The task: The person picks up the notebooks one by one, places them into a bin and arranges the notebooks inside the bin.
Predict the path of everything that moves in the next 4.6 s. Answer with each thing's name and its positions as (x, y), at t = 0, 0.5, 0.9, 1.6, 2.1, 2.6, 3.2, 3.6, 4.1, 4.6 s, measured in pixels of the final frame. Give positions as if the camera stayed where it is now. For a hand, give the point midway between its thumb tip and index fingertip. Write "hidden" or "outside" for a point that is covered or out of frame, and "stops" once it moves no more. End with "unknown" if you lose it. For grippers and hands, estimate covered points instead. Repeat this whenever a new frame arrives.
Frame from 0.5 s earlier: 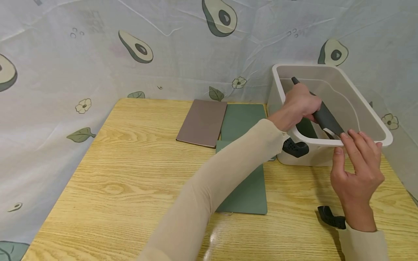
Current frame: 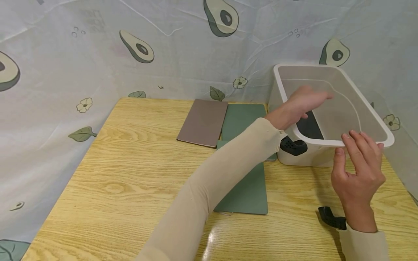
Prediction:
left hand: (321, 98) (329, 87) (327, 94) (281, 91) (237, 90) (200, 94) (192, 94) (197, 107) (202, 123) (202, 125)

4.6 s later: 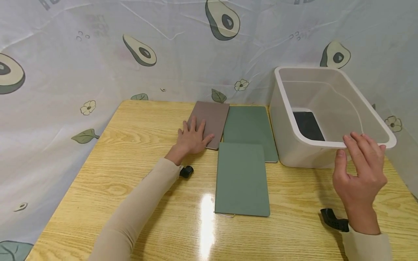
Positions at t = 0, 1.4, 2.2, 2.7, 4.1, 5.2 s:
brown notebook: (208, 124) (211, 124) (216, 124) (217, 124) (216, 122) (223, 84)
left hand: (204, 127) (193, 113) (186, 112) (192, 119) (192, 117) (192, 82)

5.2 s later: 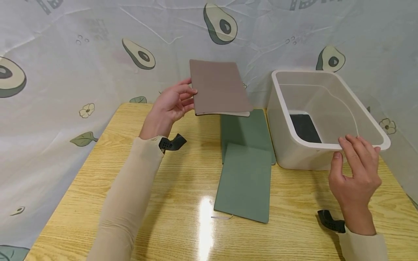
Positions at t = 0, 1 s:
brown notebook: (219, 87) (224, 70)
left hand: (190, 85) (192, 68)

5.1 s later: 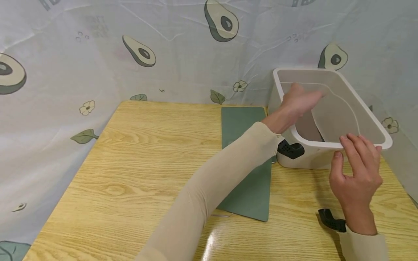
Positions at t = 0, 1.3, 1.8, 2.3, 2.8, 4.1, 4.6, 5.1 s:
left hand: (311, 96) (285, 83) (248, 81) unknown

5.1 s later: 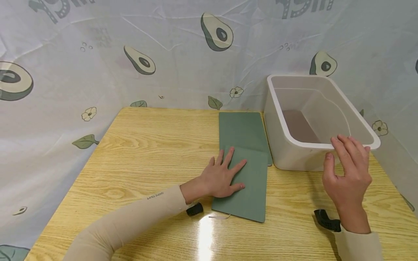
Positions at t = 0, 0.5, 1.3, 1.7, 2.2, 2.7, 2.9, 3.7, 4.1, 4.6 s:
green notebook with ribbon: (242, 183) (242, 183) (242, 183) (243, 181) (243, 181) (243, 180) (245, 181) (239, 145) (235, 128) (239, 114)
left hand: (241, 171) (234, 154) (214, 151) (218, 153) (223, 158) (222, 159) (223, 160) (210, 129) (204, 112) (208, 100)

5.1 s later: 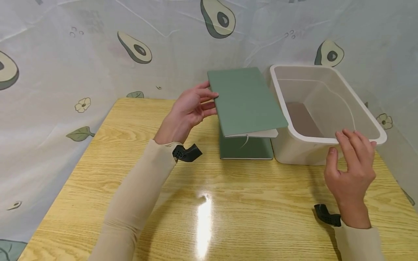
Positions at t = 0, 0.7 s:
green notebook with ribbon: (246, 101) (250, 88)
left hand: (212, 86) (216, 75)

